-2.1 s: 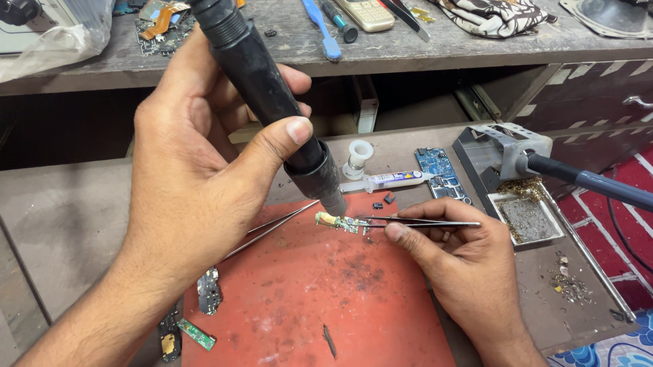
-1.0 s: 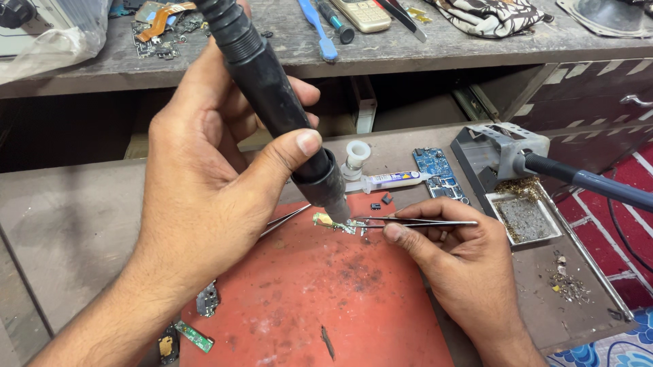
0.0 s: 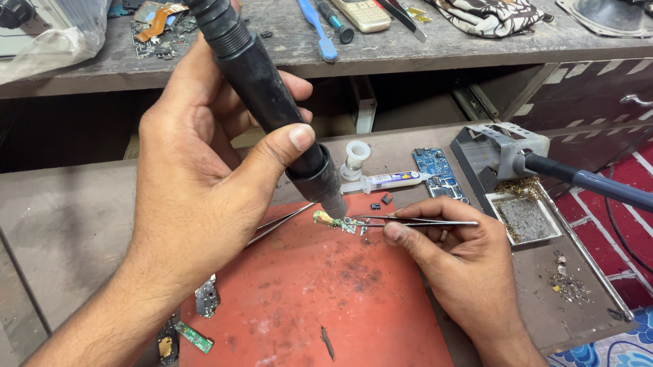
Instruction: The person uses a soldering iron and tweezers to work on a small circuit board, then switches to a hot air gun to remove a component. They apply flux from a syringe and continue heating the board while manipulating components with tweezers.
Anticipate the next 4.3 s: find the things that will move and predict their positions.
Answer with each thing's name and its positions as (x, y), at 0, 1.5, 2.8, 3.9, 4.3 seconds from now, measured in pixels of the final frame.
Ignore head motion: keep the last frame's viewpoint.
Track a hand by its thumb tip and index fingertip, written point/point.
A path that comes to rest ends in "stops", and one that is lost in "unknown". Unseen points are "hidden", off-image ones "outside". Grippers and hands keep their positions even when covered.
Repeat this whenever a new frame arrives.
dark metal tweezers: (418, 222) (419, 221) (418, 221) (428, 211) (439, 210)
left hand: (302, 131)/(260, 18) (302, 132)/(245, 7) (305, 134)/(241, 4) (299, 131)/(252, 13) (298, 129)/(253, 16)
right hand: (393, 229)/(394, 219) (393, 229)/(395, 219) (394, 228)/(396, 218) (405, 214)/(408, 201) (412, 214)/(416, 200)

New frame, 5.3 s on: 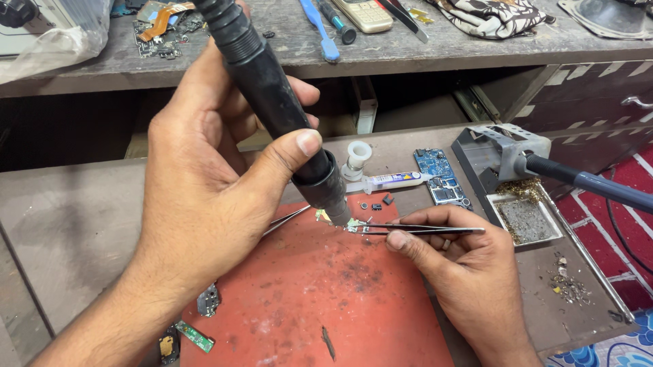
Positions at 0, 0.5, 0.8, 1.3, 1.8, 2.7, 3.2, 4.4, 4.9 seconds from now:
dark metal tweezers: (422, 229) (421, 230) (421, 231) (420, 231) (420, 231) (422, 230) (421, 231) (429, 217) (430, 216)
left hand: (309, 140)/(264, 20) (311, 140)/(267, 22) (307, 140)/(266, 22) (309, 141)/(268, 26) (311, 141)/(270, 26) (313, 143)/(275, 30) (312, 145)/(272, 26) (304, 140)/(263, 27) (305, 140)/(265, 26)
right hand: (396, 238)/(399, 225) (395, 238)/(399, 227) (395, 238)/(399, 227) (396, 239)/(397, 227) (397, 238)/(399, 227) (398, 237)/(399, 225) (396, 238)/(398, 226) (405, 220)/(409, 210) (407, 220)/(411, 210)

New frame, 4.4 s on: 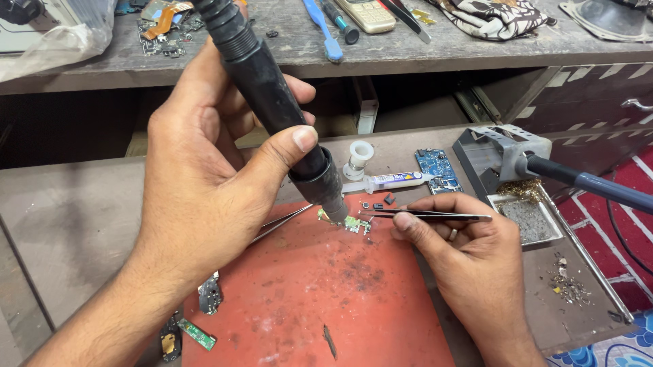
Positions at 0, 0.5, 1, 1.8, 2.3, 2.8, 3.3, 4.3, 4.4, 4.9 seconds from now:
black hot air gun: (271, 100) (272, 100) (263, 95) (255, 97) (253, 97) (253, 98) (255, 98) (275, 132) (276, 134) (278, 137)
dark metal tweezers: (428, 215) (430, 214) (441, 221) (405, 222) (401, 226) (400, 226) (400, 226) (405, 229) stops
left hand: (305, 136)/(266, 23) (307, 136)/(267, 22) (297, 125)/(261, 28) (289, 122)/(251, 16) (285, 121)/(252, 22) (284, 120)/(254, 30) (287, 122)/(254, 28) (290, 123)/(272, 85) stops
right hand: (405, 218)/(409, 208) (407, 219)/(411, 208) (419, 223)/(421, 213) (383, 231)/(385, 214) (382, 234)/(385, 219) (383, 234)/(385, 219) (383, 234)/(385, 219) (387, 235)/(390, 220) stops

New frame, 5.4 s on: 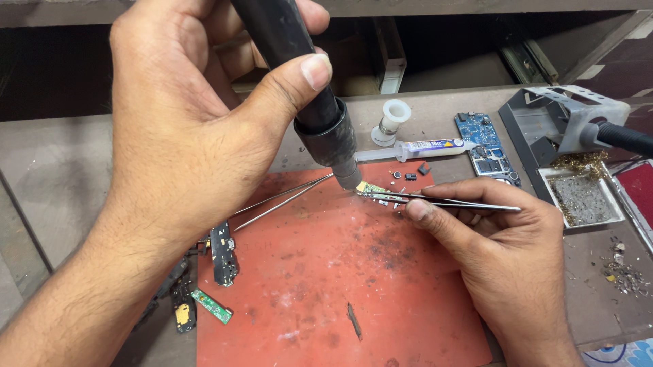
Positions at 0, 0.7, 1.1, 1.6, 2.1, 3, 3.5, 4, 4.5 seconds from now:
black hot air gun: (299, 79) (298, 80) (298, 79) (299, 79) (298, 75) (297, 67) (293, 67) (300, 60) (301, 60)
dark metal tweezers: (441, 201) (439, 201) (439, 201) (440, 202) (452, 194) (461, 186) (466, 202) (466, 199) (463, 195)
left hand: (318, 63)/(297, 9) (318, 63)/(297, 13) (320, 65)/(299, 16) (320, 65)/(299, 16) (318, 62)/(297, 8) (316, 59)/outside (316, 62)/outside (320, 51)/outside (319, 57)/outside
right hand: (419, 208)/(423, 192) (417, 208)/(421, 192) (418, 207)/(420, 193) (419, 207)/(421, 191) (425, 200)/(430, 185) (438, 190)/(442, 173) (441, 206)/(449, 189) (441, 203)/(449, 185) (439, 200)/(447, 184)

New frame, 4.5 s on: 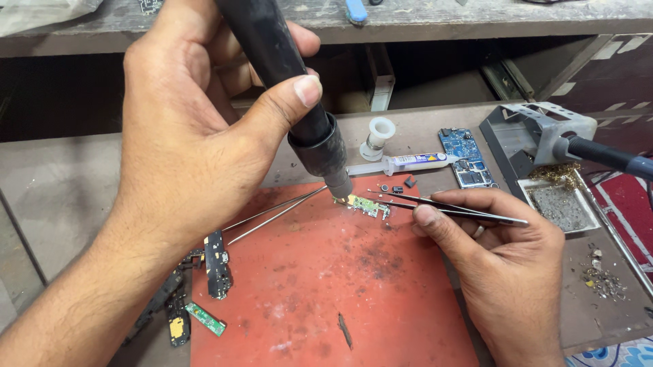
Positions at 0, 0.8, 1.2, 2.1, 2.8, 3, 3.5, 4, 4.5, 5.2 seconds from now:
black hot air gun: (289, 85) (262, 82) stops
dark metal tweezers: (451, 208) (409, 205) stops
left hand: (306, 82)/(280, 14) (279, 71)/(254, 11) (280, 70)/(256, 13) (282, 71)/(259, 23) (281, 73)/(257, 29) (281, 75)/(257, 25) (279, 73)/(255, 20) (281, 74)/(254, 22) (281, 74)/(257, 19) (279, 74)/(255, 16)
right hand: (428, 213)/(435, 197) (390, 212)/(395, 198) stops

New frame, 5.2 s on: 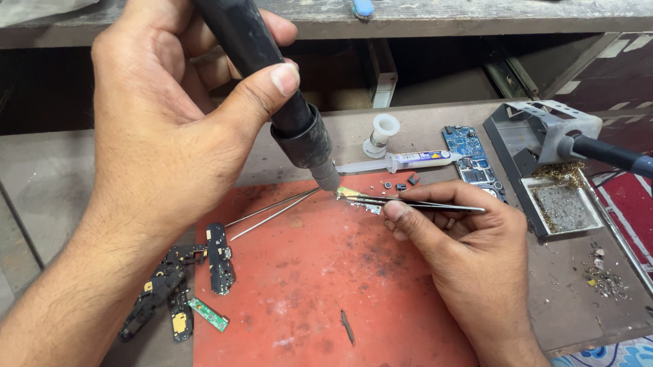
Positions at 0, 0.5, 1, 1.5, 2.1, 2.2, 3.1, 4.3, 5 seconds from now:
black hot air gun: (270, 80) (272, 80) (272, 80) (283, 80) (287, 80) (289, 82) stops
dark metal tweezers: (413, 204) (430, 195) (438, 194) (467, 205) (443, 198) (436, 198) (431, 203) (431, 205) hidden
left hand: (285, 71)/(262, 12) (289, 71)/(262, 15) (287, 70)/(260, 10) (299, 71)/(269, 6) (305, 71)/(272, 9) (307, 78)/(274, 8) (307, 78)/(274, 10) (307, 81)/(274, 11) (312, 85)/(277, 22)
right hand: (397, 209)/(399, 196) (411, 199)/(414, 185) (418, 197)/(423, 183) (445, 207)/(450, 196) (427, 203)/(432, 190) (419, 203)/(425, 189) (413, 208)/(417, 192) (413, 209)/(417, 194) unknown

